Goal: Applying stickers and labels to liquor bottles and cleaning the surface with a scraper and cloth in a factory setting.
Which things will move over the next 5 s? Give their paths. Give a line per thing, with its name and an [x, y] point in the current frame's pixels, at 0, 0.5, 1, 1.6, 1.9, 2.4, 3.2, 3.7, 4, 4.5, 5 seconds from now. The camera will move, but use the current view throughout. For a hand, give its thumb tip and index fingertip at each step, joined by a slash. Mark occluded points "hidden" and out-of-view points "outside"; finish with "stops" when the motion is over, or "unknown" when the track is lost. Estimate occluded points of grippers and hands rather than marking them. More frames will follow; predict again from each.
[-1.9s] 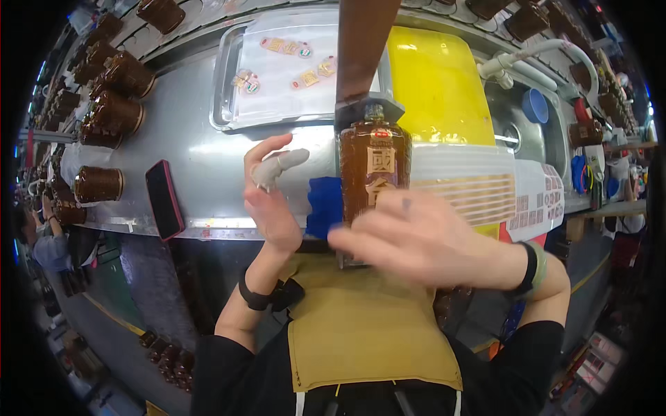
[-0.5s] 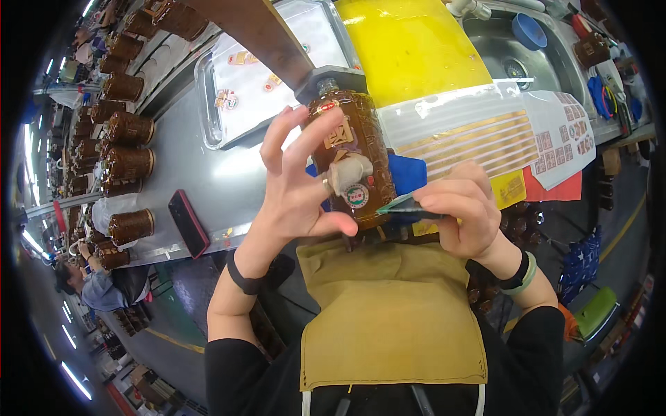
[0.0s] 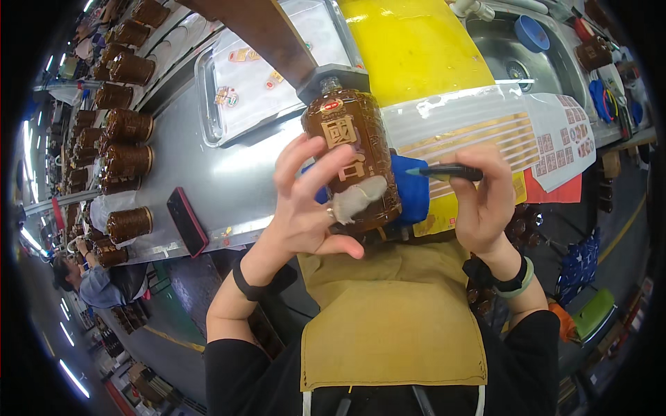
brown embossed liquor bottle with gold characters: [352, 154] [351, 156] [352, 155] [341, 167] [341, 167] [349, 157] [348, 159] [347, 154] [343, 150] [349, 160] [333, 154]
green-edged black scraper: [445, 172] [422, 138] [388, 105] [325, 138] [364, 228] [445, 183] [379, 144] [376, 155] [354, 148] [374, 96] [392, 50]
left hand: [368, 260]/[370, 190] [373, 259]/[363, 186] [386, 251]/[381, 200] [282, 236]/[276, 166] [285, 193]/[274, 146] [378, 167]/[319, 115] [292, 158]/[294, 127] [268, 163]/[319, 128] [269, 165]/[320, 134] [270, 166]/[312, 130] [353, 184]/[312, 117]
right hand: [447, 175]/[457, 156] [380, 143]/[386, 116] [397, 93]/[379, 58] [344, 139]/[320, 116] [385, 245]/[371, 261] [449, 187]/[462, 158] [403, 166]/[391, 159] [401, 200]/[376, 183] [382, 187]/[349, 172] [353, 115]/[330, 104] [388, 50]/[380, 26]

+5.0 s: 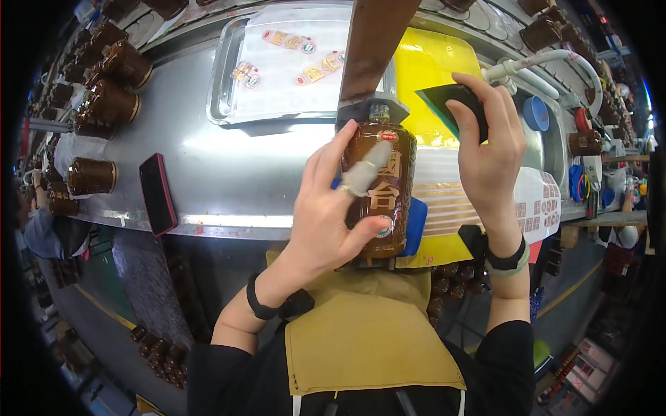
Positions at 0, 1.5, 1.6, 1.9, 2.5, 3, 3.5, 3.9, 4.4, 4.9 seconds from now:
green-edged black scraper: [453, 107] [359, 186] [357, 188] [381, 246] [502, 200] [437, 214] [457, 209] [444, 161] [451, 138] [447, 268]
left hand: [385, 214]/[356, 136] [306, 160]/[325, 135] [307, 162]/[325, 138] [336, 179]/[327, 143] [397, 205]/[357, 142] [363, 193]/[344, 137] [392, 269]/[384, 212] [349, 279]/[364, 193] [283, 229]/[319, 157] [386, 271]/[389, 229]
right hand: [448, 104]/[455, 83] [372, 246]/[363, 236] [377, 205]/[371, 192] [392, 254]/[384, 260] [504, 191]/[506, 162] [404, 210]/[417, 189] [436, 195]/[440, 182] [430, 167]/[441, 148] [437, 142]/[442, 134] [409, 263]/[413, 258]

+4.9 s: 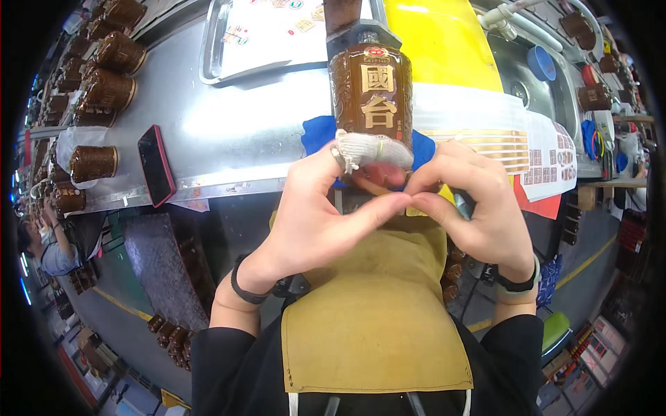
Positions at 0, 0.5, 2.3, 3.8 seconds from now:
green-edged black scraper: [464, 200] [454, 187] [449, 188] [442, 197]
left hand: [393, 206]/[391, 155] [349, 179]/[345, 158] [350, 181]/[341, 157] [355, 181]/[343, 159]
right hand: [419, 196]/[422, 188] [416, 182]/[428, 180] [413, 181]/[426, 181] [445, 179]/[447, 167]

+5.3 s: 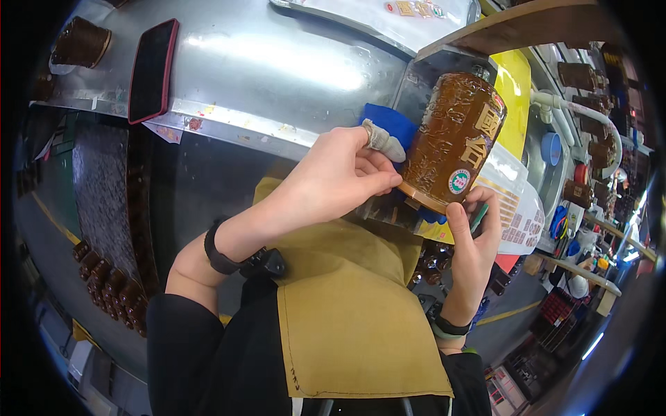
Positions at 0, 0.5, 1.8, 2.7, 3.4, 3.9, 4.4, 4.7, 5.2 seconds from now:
green-edged black scraper: [478, 216] [479, 217] [481, 218] [497, 229] [476, 223] [484, 228] [479, 231] [481, 234] [476, 228]
thin gold decal strip: [423, 199] [420, 197] [433, 205] [432, 208] [429, 206] [436, 208] [431, 205] stops
left hand: [393, 175]/[392, 161] [396, 188]/[405, 138] [398, 209]/[409, 190] [404, 205]/[414, 187] [402, 192]/[415, 185] [395, 188]/[417, 191] [408, 188]/[421, 179] [390, 187]/[400, 184] [398, 190]/[418, 194]
right hand: [445, 204]/[467, 201] [446, 204]/[467, 200] [448, 205]/[471, 197] [486, 210]/[480, 200] [447, 216]/[468, 198] [462, 215]/[468, 218] [455, 218]/[463, 219] [457, 221]/[462, 224] [455, 214]/[459, 217]

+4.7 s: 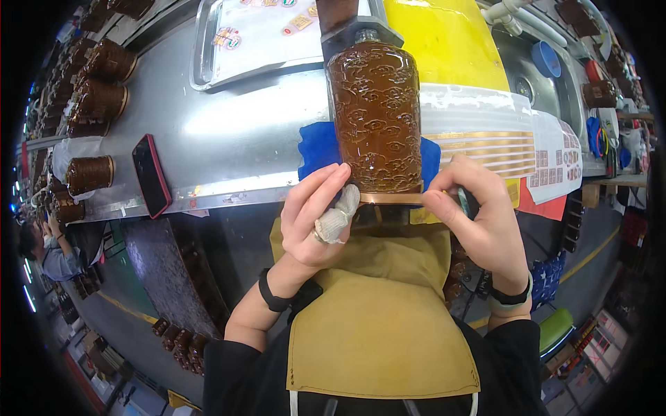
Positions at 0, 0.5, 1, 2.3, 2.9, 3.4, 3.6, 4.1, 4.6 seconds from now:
green-edged black scraper: [464, 201] [459, 196] [456, 195] [464, 197] [457, 216] [452, 213] [481, 202] [478, 202] [468, 198]
thin gold decal strip: [389, 198] [391, 196] [387, 195] [392, 199] [376, 208] [368, 205] [389, 198] [393, 200] [397, 197]
left hand: [352, 192]/[347, 188] [357, 193]/[370, 189] [354, 187]/[359, 183] [341, 195]/[346, 187] [350, 196]/[333, 177] [346, 193]/[334, 180] [347, 194]/[337, 178] [341, 194]/[337, 177] [354, 195]/[365, 190]
right hand: [424, 199]/[438, 198] [423, 192]/[436, 191] [420, 193]/[434, 191] [423, 199]/[439, 196] [399, 225]/[419, 215] [391, 218]/[410, 211] [435, 203]/[449, 199] [437, 200]/[451, 199] [430, 194]/[443, 194]

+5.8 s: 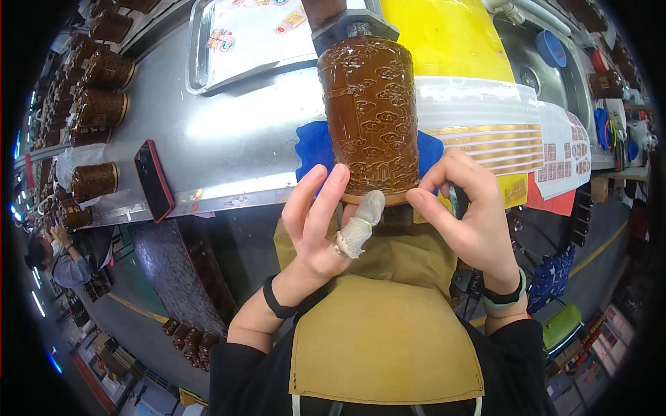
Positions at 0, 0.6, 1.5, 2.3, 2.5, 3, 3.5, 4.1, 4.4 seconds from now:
green-edged black scraper: [452, 193] [438, 191] [434, 223] [435, 208] [414, 218] [422, 215] [424, 215] [420, 216] [411, 218]
thin gold decal strip: [391, 199] [376, 199] [392, 196] [381, 192] [374, 192] [371, 191] [385, 191] [377, 191] hidden
left hand: [357, 194]/[372, 194] [347, 189]/[354, 182] [349, 194]/[347, 167] [369, 195]/[358, 166] [361, 181]/[355, 163] [356, 183]/[341, 170] [361, 186]/[360, 176] [363, 188]/[353, 172] [364, 184]/[369, 174]
right hand: [413, 197]/[429, 195] [392, 190]/[416, 172] [418, 176]/[413, 173] [439, 177]/[439, 167] [417, 187]/[422, 184] [425, 182]/[429, 180] [427, 182]/[431, 181] [424, 184]/[427, 180] [417, 184]/[422, 181]

